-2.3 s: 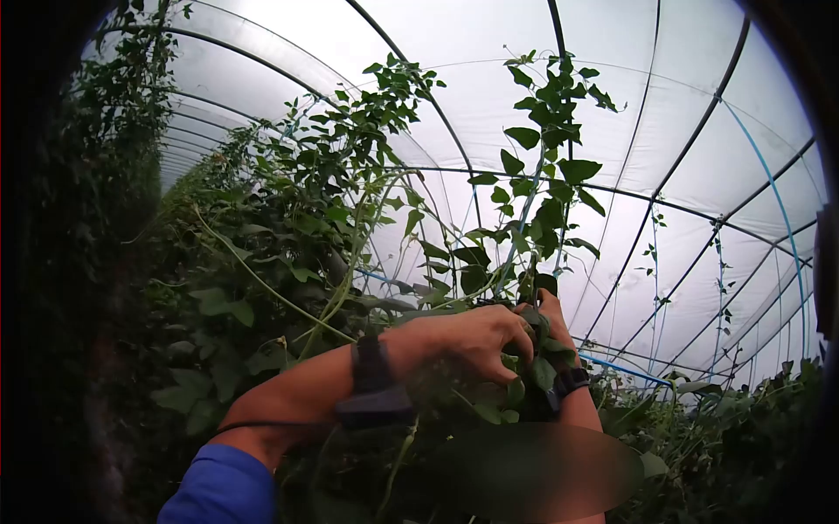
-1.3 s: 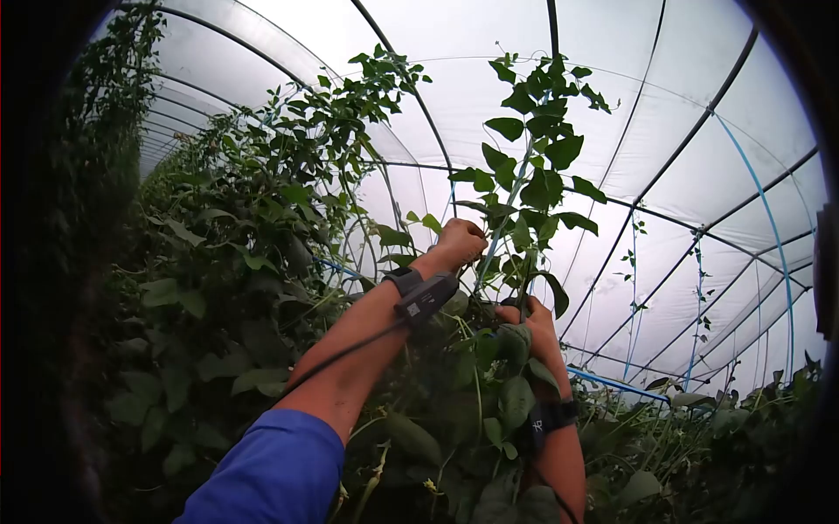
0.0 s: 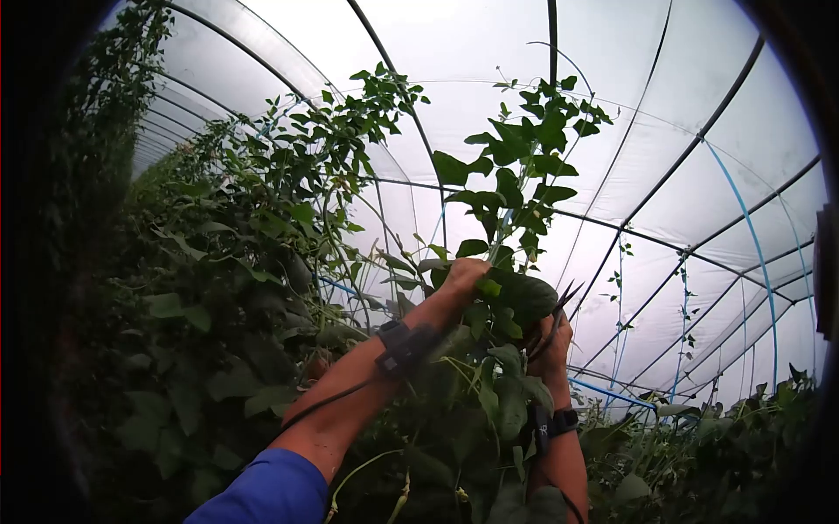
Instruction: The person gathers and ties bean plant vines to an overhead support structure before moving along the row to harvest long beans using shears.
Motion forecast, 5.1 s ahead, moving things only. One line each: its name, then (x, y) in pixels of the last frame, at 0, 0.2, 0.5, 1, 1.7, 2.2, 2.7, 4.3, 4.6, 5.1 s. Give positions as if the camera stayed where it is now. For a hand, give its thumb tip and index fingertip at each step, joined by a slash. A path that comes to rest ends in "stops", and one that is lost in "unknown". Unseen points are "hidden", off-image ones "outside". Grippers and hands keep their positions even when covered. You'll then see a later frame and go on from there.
black shears: (556, 314) (554, 271) (526, 254) (540, 276) (551, 295) (558, 302) (556, 304) (563, 306) (567, 268) (553, 253)
bunch of climbing bean vines: (511, 216) (515, 215) (510, 204) (525, 215) (521, 240) (531, 250) (539, 240) (528, 242) (531, 258) (526, 254)
left hand: (493, 273)/(494, 277) (495, 272)/(493, 283) (499, 284)/(496, 277) (510, 313)/(495, 304) (500, 338)/(496, 337) (485, 255)/(466, 243) (513, 265)/(514, 263) (510, 239)/(506, 252) (516, 264)/(510, 270) (518, 286)/(514, 278)
right hand: (542, 301)/(539, 300) (529, 279)/(523, 274) (494, 260)/(499, 235) (505, 287)/(519, 254) (510, 313)/(531, 283) (528, 315)/(538, 293) (522, 316)/(526, 300) (519, 317)/(527, 313) (545, 267)/(533, 268) (517, 258)/(516, 260)

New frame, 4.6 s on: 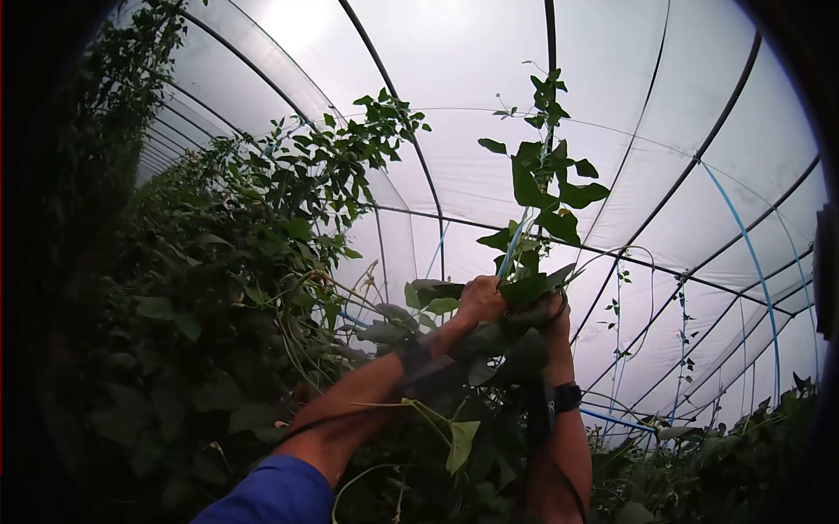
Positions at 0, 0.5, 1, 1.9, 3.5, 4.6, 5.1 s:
black shears: (564, 291) (549, 276) (538, 273) (548, 276) (565, 453) (551, 507) (597, 397)
bunch of climbing bean vines: (527, 282) (521, 277) (516, 280) (517, 284) (504, 394) (476, 437) (484, 463)
left hand: (512, 287)/(506, 294) (513, 309)/(509, 302) (501, 318)/(498, 311) (501, 316)/(496, 313) (481, 472)/(503, 458) (492, 399)/(479, 409) (494, 441)/(477, 438)
right hand: (541, 290)/(529, 291) (513, 282)/(512, 283) (525, 272)/(515, 286) (529, 271)/(535, 273) (527, 460)/(527, 457) (512, 517)/(517, 492) (579, 394)/(579, 398)

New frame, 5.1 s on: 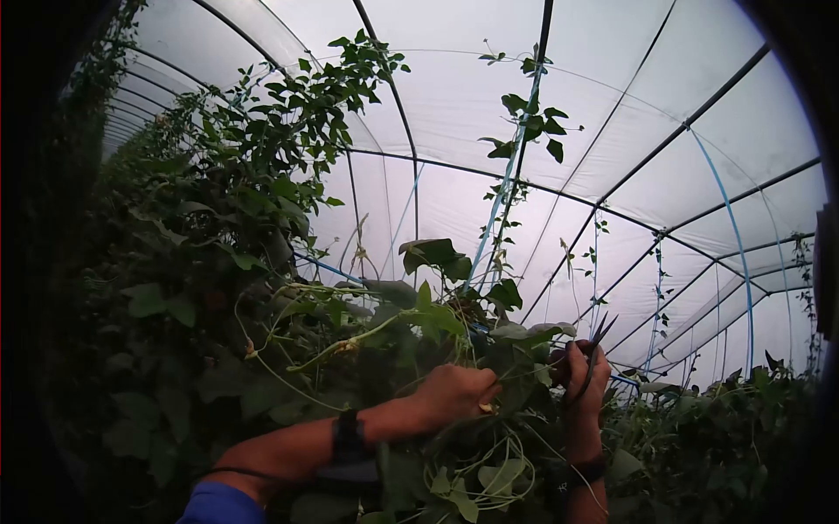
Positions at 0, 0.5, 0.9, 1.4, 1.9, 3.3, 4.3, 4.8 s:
black shears: (593, 347) (581, 336) (569, 349) (609, 392) (518, 305) (517, 330) (530, 296) (549, 321)
bunch of climbing bean vines: (488, 413) (477, 421) (476, 426) (462, 429) (462, 408) (444, 382) (340, 415) (252, 415)
left hand: (497, 391)/(480, 388) (476, 410)/(482, 402) (466, 408)/(473, 404) (462, 413)/(458, 410) (506, 380)/(472, 382) (497, 178)/(495, 183) (243, 412)/(227, 409) (161, 412)/(152, 407)
right hand: (576, 344)/(574, 347) (558, 343)/(562, 338) (550, 355)/(558, 351) (594, 393)/(593, 383) (506, 303)/(514, 309) (504, 333)/(521, 323) (521, 327)/(527, 317) (552, 324)/(539, 324)

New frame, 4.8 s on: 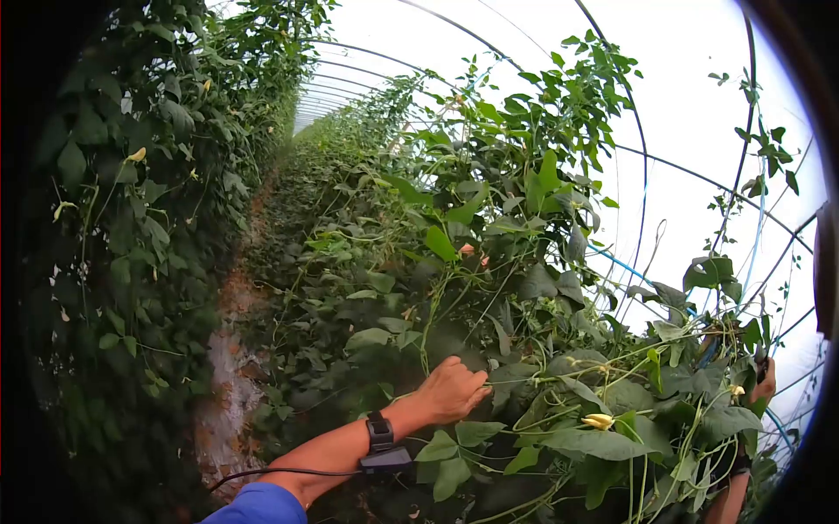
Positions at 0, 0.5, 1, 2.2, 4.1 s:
black shears: (763, 356) (759, 357) (721, 400) (569, 356) (552, 455)
bunch of climbing bean vines: (590, 400) (569, 411) (577, 436) (541, 437) (603, 462)
left hand: (488, 392)/(476, 387) (456, 402)/(446, 403) (473, 416)/(466, 415) (450, 428)/(454, 424) outside
right hand: (765, 359)/(756, 357) (753, 361)/(760, 352) (715, 385)/(723, 378) (561, 338)/(559, 358) (544, 464)/(554, 475)

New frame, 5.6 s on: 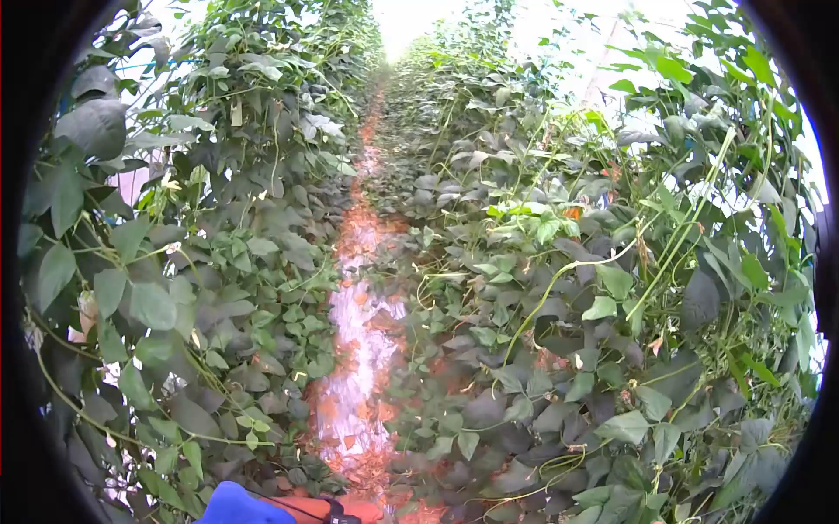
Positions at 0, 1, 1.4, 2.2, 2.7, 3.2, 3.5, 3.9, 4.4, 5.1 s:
black shears: hidden (522, 381) (498, 379) (441, 287) (440, 286) (443, 295) (437, 296) (401, 352) (404, 356) (404, 366)
light green leafy bean shoot: (537, 225) (537, 225) (537, 225) (475, 217) (465, 224) (465, 226) (514, 219) stops
small bean shoot tip: hidden hidden (497, 218) (442, 232) (434, 242) (434, 247) (426, 263) (422, 297) (417, 320) hidden
left hand: (380, 522)/(369, 520) (469, 272)/(453, 243) (501, 233)/(504, 239) (442, 241)/(442, 250) (431, 249)/(430, 259) (431, 254)/(431, 264) (421, 275)/(420, 282) (414, 307)/(408, 308) (404, 335)/(396, 331) (408, 353)/(407, 349)
right hand: (656, 522)/outside (516, 373)/(538, 361) (488, 379)/(497, 384) (440, 271)/(445, 276) (439, 274)/(444, 273) (442, 281)/(447, 283) (426, 286)/(431, 294) (397, 338)/(397, 351) (400, 347)/(392, 358) (414, 360)/(399, 362)

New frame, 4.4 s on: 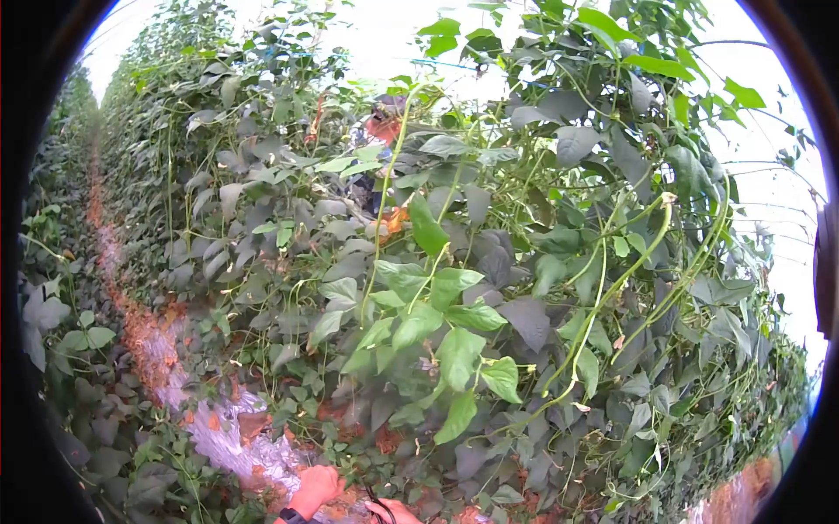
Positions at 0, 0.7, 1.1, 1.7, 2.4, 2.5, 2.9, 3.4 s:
black shears: (380, 504) (397, 514) (402, 518) (398, 520) outside outside outside outside
left hand: (345, 482)/(331, 482) (374, 495)/(363, 489) (373, 507)/(365, 501) (389, 497)/(391, 507) (413, 512)/(412, 516) (414, 516)/(414, 519) (420, 518)/(419, 520) (412, 515)/(411, 518)
right hand: (369, 503)/(373, 514) (397, 502)/(388, 515) (391, 508)/(391, 513) (389, 510)/(395, 517) outside outside (633, 518)/(636, 520) (631, 513)/outside

